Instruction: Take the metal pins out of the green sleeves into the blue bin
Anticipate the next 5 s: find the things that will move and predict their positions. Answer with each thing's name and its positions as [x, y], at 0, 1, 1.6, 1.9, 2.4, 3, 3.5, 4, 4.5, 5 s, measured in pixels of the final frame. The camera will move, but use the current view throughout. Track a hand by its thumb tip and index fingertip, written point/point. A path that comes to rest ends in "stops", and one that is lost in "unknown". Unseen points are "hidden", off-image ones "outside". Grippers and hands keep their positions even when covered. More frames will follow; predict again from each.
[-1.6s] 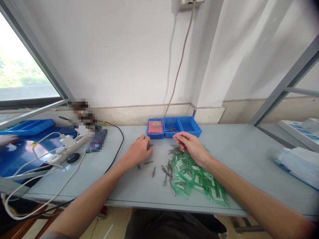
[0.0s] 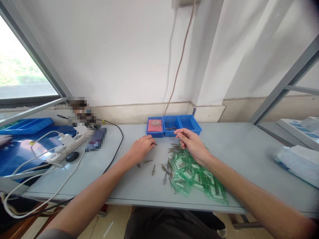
metal pin: hidden hidden hidden hidden [159, 152] [158, 163] stops
left hand: [154, 144]/[156, 145] [154, 144]/[154, 147] [153, 140]/[153, 143] [156, 141]/[156, 144] [156, 140]/[159, 140] [154, 139]/[156, 140] [153, 137]/[154, 140] stops

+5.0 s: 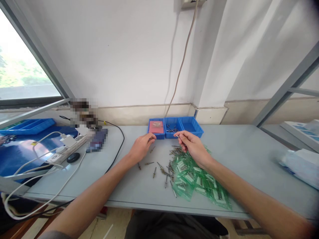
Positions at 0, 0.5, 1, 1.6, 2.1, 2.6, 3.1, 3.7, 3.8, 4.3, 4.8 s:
metal pin: [152, 150] [154, 153] hidden hidden [151, 155] hidden hidden [150, 138] stops
right hand: [178, 133]/[175, 136] [178, 135]/[174, 135] [173, 140]/[176, 139] [178, 134]/[175, 135] [174, 140]/[174, 136] [175, 138]/[175, 136] [175, 138]/[175, 137] [175, 137]/[175, 137] [175, 138]/[175, 137] [175, 137]/[175, 137] [179, 133]/[178, 133]

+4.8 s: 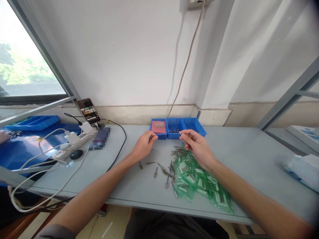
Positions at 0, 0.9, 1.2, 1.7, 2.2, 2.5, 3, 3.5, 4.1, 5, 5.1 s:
slim metal pin: [179, 133] [182, 133] [183, 133] [183, 135] [184, 132] [180, 136] [176, 138] [182, 132] [182, 132] [172, 151] [172, 151]
metal pin: [151, 138] [152, 139] [153, 141] [153, 143] [154, 144] [154, 144] [154, 144] [155, 144] [156, 145] [163, 151] [163, 151]
left hand: [156, 136]/[155, 140] [156, 138]/[152, 144] [157, 139]/[155, 144] [158, 141]/[155, 146] [159, 144]/[155, 149] [159, 144]/[156, 149] [159, 143]/[157, 146] [161, 143]/[157, 148] [161, 145]/[158, 149] [168, 154]/[166, 155] [168, 154]/[166, 155]
right hand: [182, 134]/[181, 134] [183, 132]/[181, 133] [184, 134]/[183, 132] [184, 132]/[180, 135] [185, 131]/[181, 130] [181, 136]/[178, 139] [179, 138]/[178, 139] [184, 132]/[186, 135] [184, 133]/[185, 134] [171, 154]/[171, 157] [171, 153]/[172, 157]

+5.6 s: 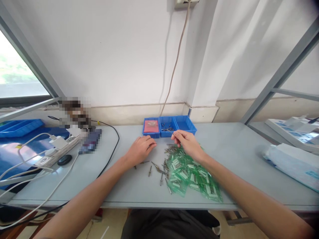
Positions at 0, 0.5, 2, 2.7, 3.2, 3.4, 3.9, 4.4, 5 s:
slim metal pin: [174, 137] [177, 133] [175, 132] stops
right hand: [173, 132]/[173, 140] [178, 129]/[179, 135] [172, 133]/[176, 135] [174, 131]/[172, 133] stops

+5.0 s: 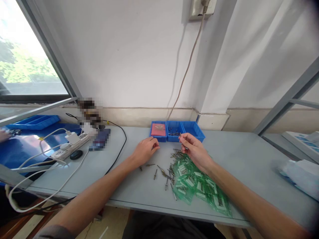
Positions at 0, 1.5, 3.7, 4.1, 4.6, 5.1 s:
left hand: [158, 147]/[157, 148] [158, 149]/[158, 150] [154, 203]/[194, 223] [168, 158]/[165, 155] [157, 147]/[154, 149] [156, 145]/[151, 153]

